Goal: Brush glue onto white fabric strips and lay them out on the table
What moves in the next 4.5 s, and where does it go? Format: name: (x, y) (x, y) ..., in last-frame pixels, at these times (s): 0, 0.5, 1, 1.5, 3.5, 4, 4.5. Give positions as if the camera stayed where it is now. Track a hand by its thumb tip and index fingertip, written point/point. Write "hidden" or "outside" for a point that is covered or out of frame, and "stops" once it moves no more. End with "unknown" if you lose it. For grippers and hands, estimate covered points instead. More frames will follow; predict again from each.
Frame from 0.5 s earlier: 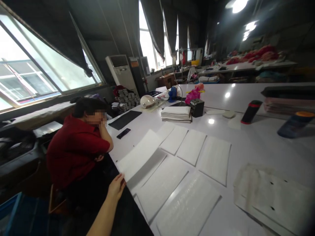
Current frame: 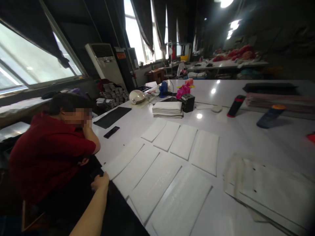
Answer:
white fabric strip: outside outside outside outside hidden (144, 124) (144, 124)
left hand: (107, 172)/(103, 174) outside/(222, 235) outside outside unknown

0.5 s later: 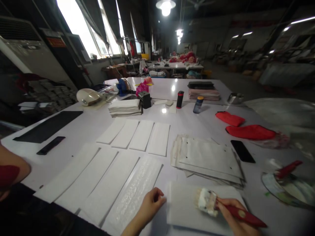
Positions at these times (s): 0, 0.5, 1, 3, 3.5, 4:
red-handled glue brush: hidden (199, 199) outside hidden hidden hidden
white fabric strip: (207, 207) (212, 208) (215, 214) hidden (98, 128) (98, 128)
left hand: (162, 199)/(162, 197) (168, 207)/(170, 204) (170, 208)/(171, 203) unknown

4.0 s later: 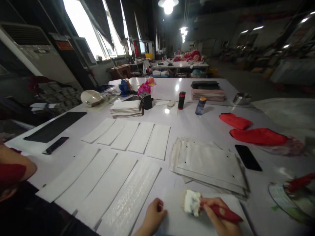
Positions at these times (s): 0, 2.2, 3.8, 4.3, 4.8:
red-handled glue brush: hidden hidden hidden (234, 220) outside
white fabric strip: (204, 216) (47, 161) (56, 171) stops
white fabric strip: hidden hidden (206, 220) (211, 226) (217, 227)
left hand: (165, 212)/(163, 207) (36, 190)/(30, 191) (170, 212)/(166, 204) (169, 216)/(168, 207) (169, 215)/(169, 215)

